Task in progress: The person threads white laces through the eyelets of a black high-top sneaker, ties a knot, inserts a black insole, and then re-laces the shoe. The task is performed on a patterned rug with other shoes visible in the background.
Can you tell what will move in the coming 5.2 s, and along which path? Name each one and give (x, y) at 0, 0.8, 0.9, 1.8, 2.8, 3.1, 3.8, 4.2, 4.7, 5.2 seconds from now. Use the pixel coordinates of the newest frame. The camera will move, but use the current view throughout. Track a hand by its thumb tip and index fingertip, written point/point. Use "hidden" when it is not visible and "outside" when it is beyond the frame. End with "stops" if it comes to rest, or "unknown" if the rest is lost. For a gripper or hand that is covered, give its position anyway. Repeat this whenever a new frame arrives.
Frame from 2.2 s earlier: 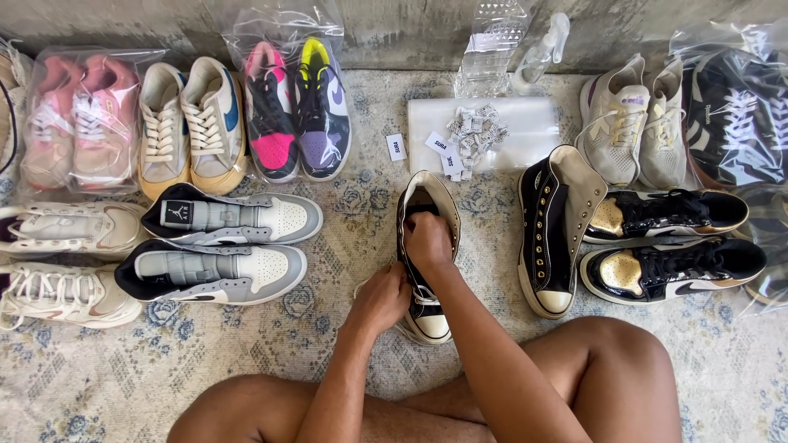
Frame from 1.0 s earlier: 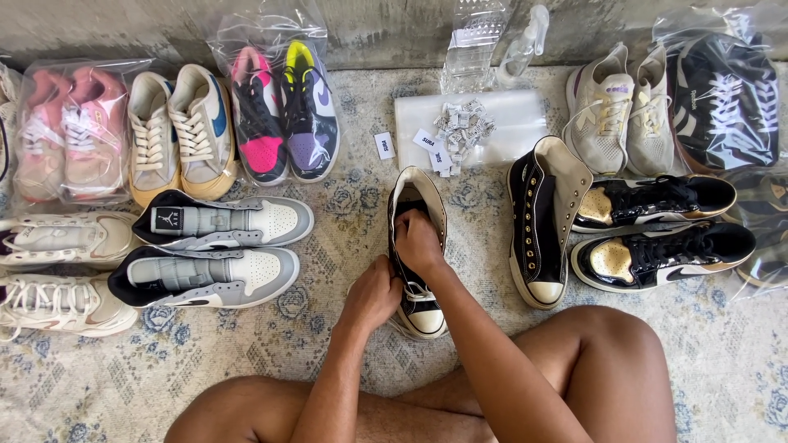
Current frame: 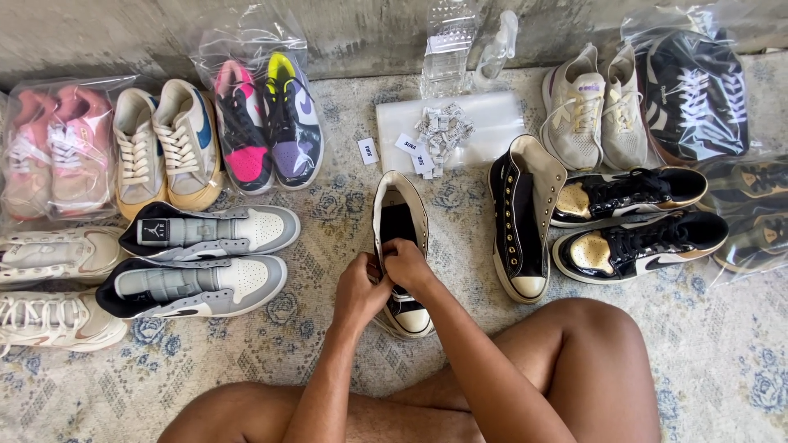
white shoelace: (400, 295) (409, 293) (410, 292) (410, 299) (410, 304) (408, 301) (425, 309) (431, 337) (429, 339) (414, 322)
left hand: (388, 275)/(380, 269) (391, 279)/(377, 266) (395, 281)/(376, 266) (402, 313)/(394, 315) (408, 313)/(396, 318) (395, 286)/(404, 303) (417, 353)/(367, 289) (426, 308)/(372, 280) (421, 287)/(380, 263) (421, 292)/(381, 259)
right hand: (390, 260)/(379, 249) (426, 267)/(429, 253) (424, 277)/(439, 255) (421, 314)/(433, 312) (396, 357)/(408, 359) (416, 326)/(412, 336) (447, 281)/(439, 305) (432, 307)/(425, 331) (438, 321)/(426, 338) (422, 318)/(414, 350)

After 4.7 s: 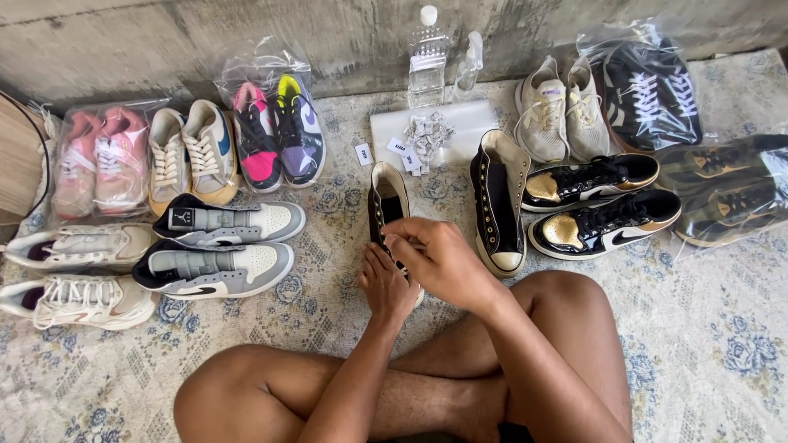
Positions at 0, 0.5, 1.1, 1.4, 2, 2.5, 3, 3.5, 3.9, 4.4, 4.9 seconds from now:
white shoelace: (394, 255) (387, 253) (393, 287) (398, 264) (403, 260) (386, 311) (384, 315) (389, 299) (390, 293) (405, 317) (403, 321)
left hand: (411, 265)/(376, 244) (411, 267)/(376, 239) (408, 259)/(377, 241) (416, 266)/(383, 239) (430, 269)/(378, 240) (424, 267)/(376, 244) (427, 270)/(375, 243) (422, 277)/(374, 261) (419, 269)/(371, 256) (416, 281)/(366, 260) (398, 285)/(382, 280)
right hand: (400, 239)/(393, 256) (394, 250)/(388, 274) (355, 356)/(363, 367) (386, 308)/(376, 316) (386, 295)/(394, 314) (337, 403)/(352, 407) (336, 411)/(356, 417) (347, 367)/(361, 380) (367, 367)/(377, 381) (419, 385)/(428, 393) (414, 383)/(413, 385)

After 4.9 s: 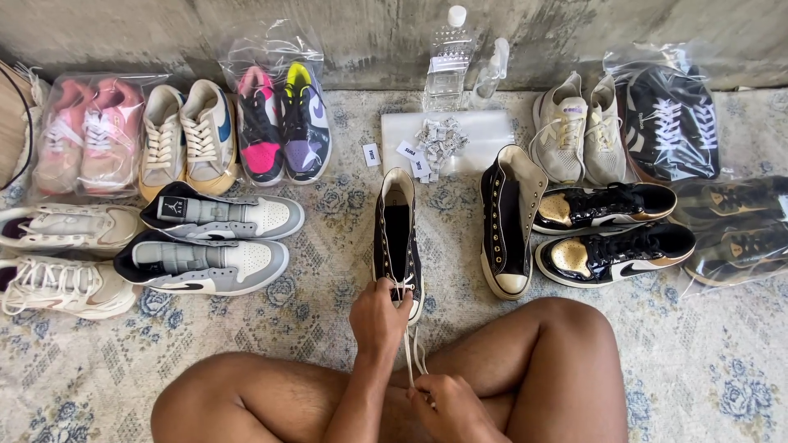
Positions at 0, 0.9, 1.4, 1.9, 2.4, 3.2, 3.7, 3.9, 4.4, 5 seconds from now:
black high-top sneaker: (398, 244) (393, 246) (397, 243) (396, 245) (397, 246) (397, 245) (397, 246) (399, 245) (401, 247) (392, 262)
white shoelace: (409, 332) (413, 329) (414, 334) (419, 341) (402, 286) (401, 290) (401, 290) (407, 288) (394, 293) (323, 262)
left hand: (404, 293)/(389, 287) (405, 299)/(402, 301) (396, 301)/(401, 297) (411, 303)/(375, 267) (411, 291)/(377, 262) (413, 279)/(383, 260) (415, 280)/(382, 261) (414, 282)/(381, 264) (416, 297)/(377, 266) (409, 295)/(413, 308)
right hand: (417, 400)/(416, 401) (417, 287)/(424, 308) (405, 292)/(408, 302) (407, 276)/(413, 294) (403, 293)/(411, 300) (399, 293)/(407, 304) (407, 295)/(420, 319) (422, 282)/(443, 314) (426, 297)/(456, 326) (255, 212)/(241, 139)

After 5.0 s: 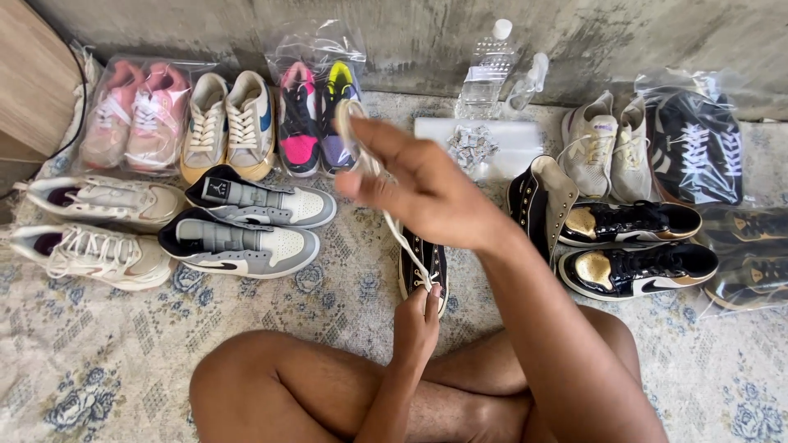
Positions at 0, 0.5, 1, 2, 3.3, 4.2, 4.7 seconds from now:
black high-top sneaker: (422, 258) (420, 245) (427, 243) (440, 242) (431, 247) (443, 234) (443, 234)
white shoelace: (400, 240) (383, 255) (395, 308) (435, 282) (430, 280) (439, 268) (460, 241)
left hand: (438, 291)/(439, 304) (407, 281)/(421, 280) (378, 307)/(378, 317) (427, 288)/(422, 294) (424, 283)/(408, 266) (339, 242)/(346, 269) (280, 196)/(309, 179)
right hand: (351, 187)/(335, 122) (437, 297)/(418, 275) (436, 306)/(423, 296) (445, 292)/(448, 296) (442, 283)/(448, 285) (536, 251)/(533, 270) (624, 208)/(606, 244)

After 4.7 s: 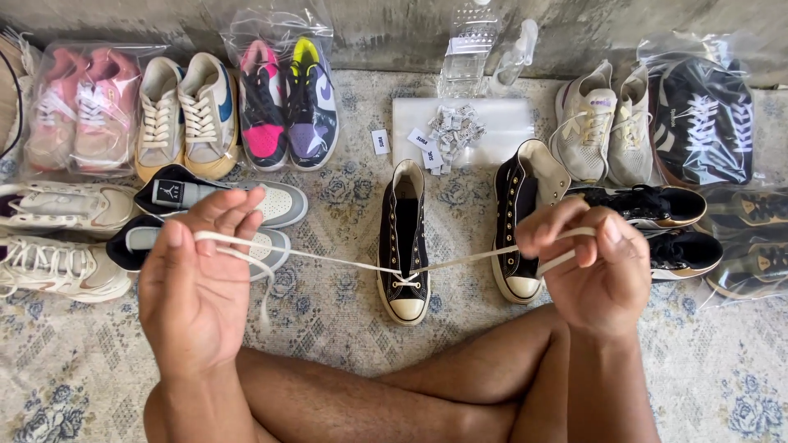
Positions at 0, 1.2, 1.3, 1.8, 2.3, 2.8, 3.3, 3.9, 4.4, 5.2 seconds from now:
white shoelace: (404, 276) (406, 279) (408, 281) (404, 287) (405, 279) (408, 278) (410, 281) (410, 287) (409, 286) (421, 275)
left hand: (179, 231)/(216, 207) (396, 284)/(389, 287) (395, 292)/(391, 295) (373, 320)/(374, 325) (392, 283)/(391, 270) (398, 280)/(391, 275) (395, 279)/(390, 283) (398, 297)/(400, 308) (388, 286)/(393, 269) (396, 290)/(397, 291)
right hand: (605, 224)/(583, 270) (410, 287)/(417, 288) (412, 294)/(416, 298) (422, 312)/(428, 315) (415, 286)/(421, 279) (419, 283)/(422, 283) (426, 291)/(429, 292) (416, 296)/(431, 300) (426, 278)/(421, 273) (455, 249)/(450, 251)

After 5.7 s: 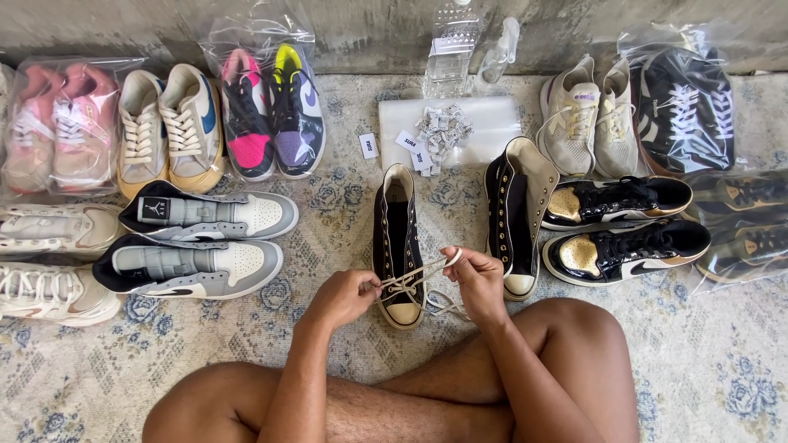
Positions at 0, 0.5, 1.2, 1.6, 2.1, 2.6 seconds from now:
white shoelace: (412, 278) (424, 279) (401, 287) (397, 288) (423, 291) (398, 287)
left hand: (372, 296)/(377, 296) (417, 288)/(422, 279) (349, 298)/(345, 307) (321, 299)/(316, 300) (417, 295)/(417, 295) (341, 309)/(337, 313)
right hand: (451, 251)/(445, 250) (424, 265)/(420, 269) (424, 269)/(420, 272) (420, 284)/(418, 287) (416, 281)/(413, 282) (419, 275)/(417, 280)

